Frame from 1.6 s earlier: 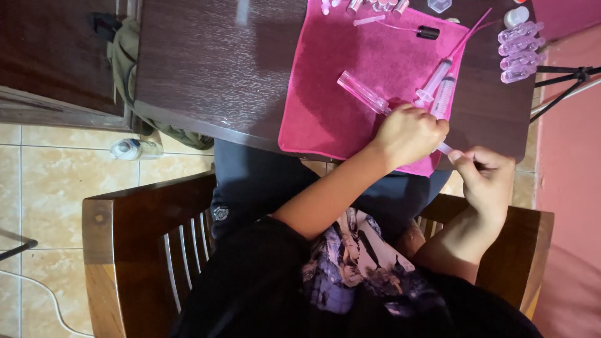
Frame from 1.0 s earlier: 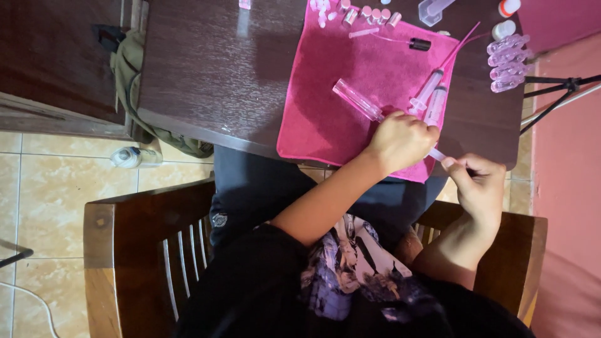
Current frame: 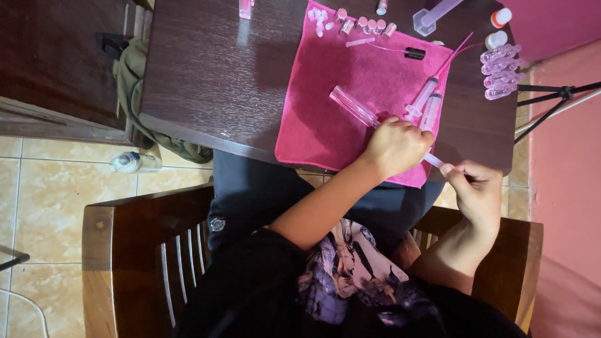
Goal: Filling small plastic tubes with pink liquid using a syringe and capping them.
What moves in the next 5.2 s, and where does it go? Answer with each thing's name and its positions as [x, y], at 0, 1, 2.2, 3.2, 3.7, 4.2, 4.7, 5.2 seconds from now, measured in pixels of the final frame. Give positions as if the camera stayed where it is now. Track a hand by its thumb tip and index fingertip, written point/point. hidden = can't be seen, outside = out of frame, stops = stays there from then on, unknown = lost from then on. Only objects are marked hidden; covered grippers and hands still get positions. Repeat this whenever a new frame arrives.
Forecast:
clear rectangular plastic tube: [354, 106] [360, 77] [345, 75] [359, 55] [359, 55] [352, 69] [375, 33] [374, 30]
plastic syringe with metal needle: [423, 153] [476, 160] [464, 159] hidden hidden hidden outside outside
left hand: [421, 137]/[418, 145] [353, 89]/[358, 76] [337, 93]/[339, 68] outside/[344, 2] [354, 24]/[346, 32] [349, 85]/[336, 80] [368, 48]/[359, 46] [370, 43]/[362, 45]
right hand: [445, 163]/[458, 189] [522, 164]/[497, 172] [503, 163]/[498, 162] unknown

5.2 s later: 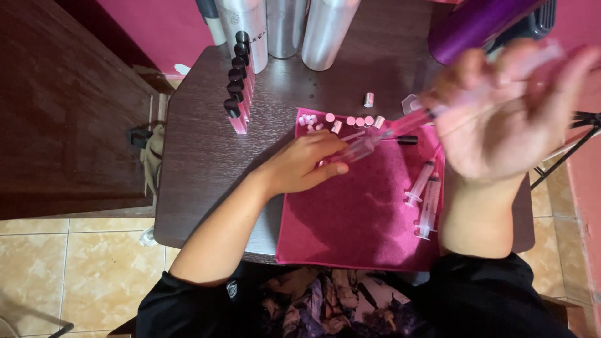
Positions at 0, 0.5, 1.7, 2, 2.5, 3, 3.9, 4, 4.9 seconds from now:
clear rectangular plastic tube: [349, 153] [350, 149] [341, 140] [343, 142] [343, 143] [342, 144] [342, 142] [347, 145] [350, 151]
plastic syringe with metal needle: [460, 99] [458, 104] [464, 113] [466, 113] [477, 114] [478, 113] [442, 100] [448, 114] [449, 121]
left hand: [346, 168]/[343, 160] [348, 167]/[342, 142] [344, 150]/[335, 136] [347, 154]/[337, 141] [347, 155]/[338, 138] [347, 157]/[337, 140] [348, 157]/[340, 139] [351, 161]/[344, 143] [354, 166]/[347, 149]
right hand: [587, 63]/[513, 81] [571, 88]/[476, 124] [560, 101]/[503, 101] [559, 94]/[503, 100] [575, 92]/[525, 98] [571, 86]/[527, 95] [515, 80]/[482, 81] [564, 86]/[472, 102] [545, 104]/[487, 89]

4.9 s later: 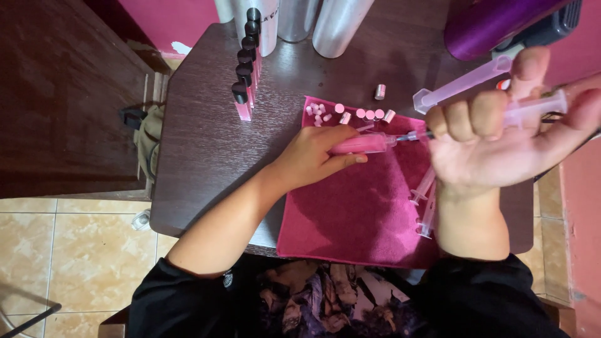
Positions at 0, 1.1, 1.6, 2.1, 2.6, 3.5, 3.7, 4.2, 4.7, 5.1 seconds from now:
clear rectangular plastic tube: [361, 145] [359, 145] [350, 132] [351, 147] [351, 148] [369, 171] [359, 188] stops
plastic syringe with metal needle: [481, 120] [508, 126] [534, 124] [560, 122] [456, 92] [420, 145] [401, 145] [395, 127] [390, 136] [391, 130]
left hand: [363, 161]/[357, 142] [362, 161]/[358, 140] [350, 147]/[351, 131] [357, 161]/[341, 154] [355, 163]/[339, 151] [366, 193]/[369, 166] [378, 155]/[392, 131] [400, 139]/[401, 132] [394, 153]/[393, 151] [396, 146]/[398, 132]
right hand: [592, 108]/[531, 88] outside/[547, 143] unknown

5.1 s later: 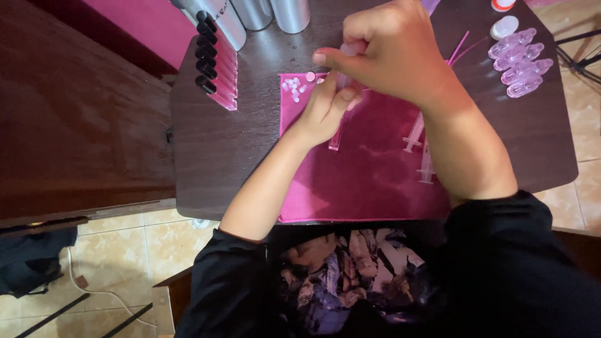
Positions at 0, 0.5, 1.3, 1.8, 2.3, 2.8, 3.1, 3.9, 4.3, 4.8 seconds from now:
clear rectangular plastic tube: [335, 139] [335, 139] [335, 139] [335, 139] [335, 139] [335, 139] [335, 139] [335, 139] [359, 162] [331, 165]
plastic syringe with metal needle: [345, 72] [346, 75] [344, 75] [341, 63] [346, 65] [347, 68] [346, 69] [460, 158] [440, 160] [445, 169]
left hand: [351, 86]/[361, 74] [349, 91]/[352, 96] [343, 95]/[346, 100] [340, 84]/[347, 92] [345, 84]/[350, 96] [347, 88]/[352, 101] [346, 92]/[356, 84] [438, 190]/[455, 174] [352, 148]/[364, 147] [432, 162]/[453, 142]
right hand: [316, 56]/[367, 58] [314, 50]/[372, 57] [329, 55]/[377, 60] [309, 40]/[355, 48] [322, 37]/[376, 42] [322, 35]/[378, 43] [328, 36]/[378, 49] [507, 141]/[511, 170] [488, 151]/[487, 170] [483, 168]/[487, 185]

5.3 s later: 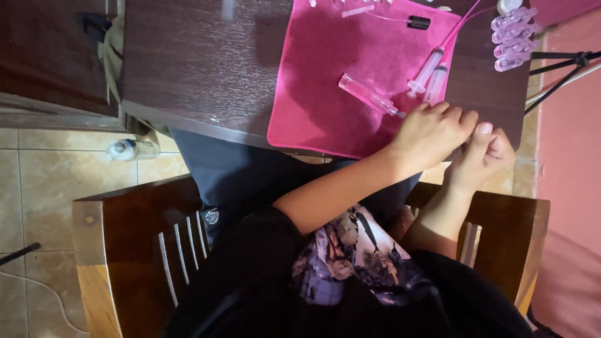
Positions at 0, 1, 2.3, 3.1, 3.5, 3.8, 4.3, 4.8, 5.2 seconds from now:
left hand: [462, 121]/[458, 128] [444, 114]/[442, 125] [438, 116]/[438, 125] stops
right hand: [489, 127]/[482, 158] [475, 124]/[469, 157] [472, 125]/[469, 160] [474, 125]/[470, 159] [475, 125]/[473, 159] [477, 126]/[471, 159] [479, 127]/[474, 160] [479, 128]/[475, 161] [479, 132]/[476, 164]

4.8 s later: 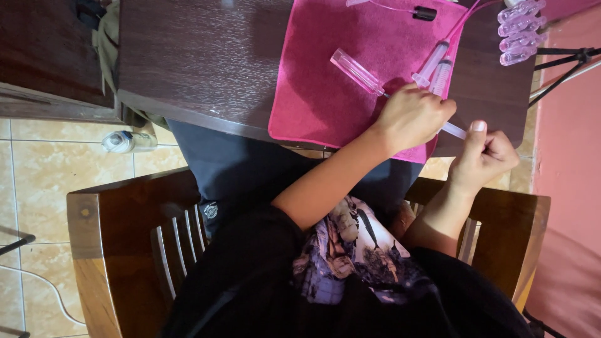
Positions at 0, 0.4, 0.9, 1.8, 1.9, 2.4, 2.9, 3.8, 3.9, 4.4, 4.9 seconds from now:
plastic syringe with metal needle: [438, 123] [440, 126] [439, 126] [438, 130] [438, 130] [441, 134] [441, 135] [454, 151] [452, 151] [399, 102] [414, 84]
left hand: [437, 107]/[438, 116] [437, 111]/[437, 117] [439, 111]/[437, 119] [438, 112]/[437, 120] [438, 112]/[436, 121] [436, 118]/[437, 124] [437, 118]/[437, 124] [460, 137]/[461, 141] [471, 130]/[469, 142] [396, 92]/[407, 60] [418, 96]/[418, 84]
right hand: [481, 122]/[476, 156] [481, 127]/[476, 159] [482, 128]/[476, 161] [484, 133]/[480, 167] [485, 135]/[481, 168] [487, 142]/[486, 172] [489, 145]/[489, 175] [481, 178]/[475, 191] [468, 179]/[459, 193] [392, 146]/[373, 158] [400, 98]/[389, 110]

